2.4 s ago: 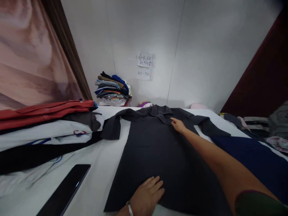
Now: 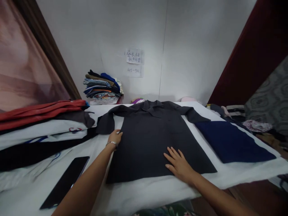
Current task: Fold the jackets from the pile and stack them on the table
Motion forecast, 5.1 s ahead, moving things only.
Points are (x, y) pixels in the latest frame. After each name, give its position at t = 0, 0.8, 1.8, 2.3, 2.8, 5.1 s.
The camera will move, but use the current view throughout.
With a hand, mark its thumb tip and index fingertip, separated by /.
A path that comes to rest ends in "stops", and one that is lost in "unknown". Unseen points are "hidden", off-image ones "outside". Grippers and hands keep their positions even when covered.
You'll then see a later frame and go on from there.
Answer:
dark gray collared jacket: (154, 138) (154, 138) (154, 137) (156, 135) (153, 138) (160, 137)
right hand: (166, 165)/(163, 154) (192, 143)/(190, 138) (205, 110)/(207, 112) (216, 85)/(215, 88) (172, 142)/(170, 144) (194, 148)/(190, 135)

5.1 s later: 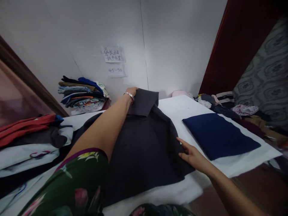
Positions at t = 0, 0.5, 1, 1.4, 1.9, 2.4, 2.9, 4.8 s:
dark gray collared jacket: (143, 145) (131, 147) (132, 147) (136, 146) (135, 147) (133, 142) (133, 141) (139, 146)
right hand: (178, 154)/(175, 138) (147, 168)/(141, 159) (142, 132)/(143, 125) (151, 120)/(148, 124) (152, 119)/(151, 119) (150, 110)/(150, 108) (142, 113)/(144, 109) (159, 141)/(159, 133)

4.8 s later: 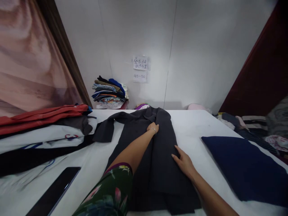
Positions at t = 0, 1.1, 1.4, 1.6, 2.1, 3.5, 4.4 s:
dark gray collared jacket: (152, 153) (154, 144) (154, 144) (154, 144) (154, 146) (151, 152) (151, 152)
left hand: (158, 125)/(156, 126) (153, 118)/(152, 119) (163, 119)/(163, 115) (165, 123)/(163, 120) (164, 126)/(160, 121) (161, 135)/(157, 129) (145, 163)/(148, 157)
right hand: (173, 154)/(174, 145) (177, 157)/(173, 152) (177, 159)/(173, 153) (178, 159)/(173, 154) (181, 156)/(177, 155) (168, 172)/(167, 159) (164, 169)/(163, 157)

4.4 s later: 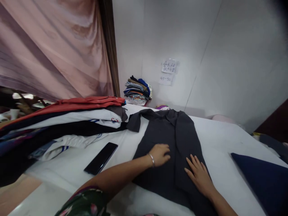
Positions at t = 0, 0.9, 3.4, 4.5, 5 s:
dark gray collared jacket: (170, 150) (168, 150) (184, 156) (178, 150) (177, 152)
left hand: (169, 157)/(171, 153) (149, 116)/(150, 115) (176, 120)/(184, 125) unknown
right hand: (185, 170)/(184, 158) (179, 145)/(175, 140) (205, 141)/(201, 136) (187, 144)/(185, 138) (188, 153)/(187, 139)

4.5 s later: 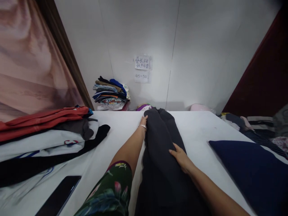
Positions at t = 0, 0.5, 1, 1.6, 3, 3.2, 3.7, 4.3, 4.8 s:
dark gray collared jacket: (163, 155) (164, 153) (166, 156) (166, 160) (141, 160) (138, 159) (149, 164) (146, 168) (147, 168)
right hand: (168, 150)/(166, 141) (171, 160)/(169, 143) (153, 153)/(156, 144) (155, 154)/(156, 146) (167, 124)/(168, 125) (177, 130)/(178, 129) (215, 163)/(216, 153) (193, 136)/(186, 132) (196, 141)/(192, 141)

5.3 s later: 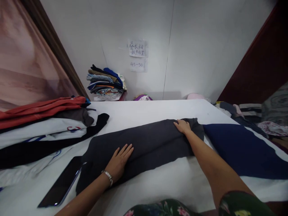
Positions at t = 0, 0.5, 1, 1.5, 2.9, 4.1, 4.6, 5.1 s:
dark gray collared jacket: (145, 147) (145, 147) (145, 147) (145, 147) (148, 147) (149, 145) (150, 146) (151, 146)
left hand: (119, 162)/(134, 148) (123, 142)/(119, 135) (124, 142)/(118, 136) (123, 142)/(120, 133) (113, 168)/(115, 157) (103, 151)/(110, 146) (112, 177)/(114, 168) (105, 159)/(111, 153)
right hand: (174, 121)/(175, 121) (177, 121)/(179, 120) (176, 124)/(175, 120) (177, 135)/(174, 131) (184, 140)/(180, 130) (176, 131)/(171, 125) (179, 156)/(173, 148) (181, 146)/(175, 139)

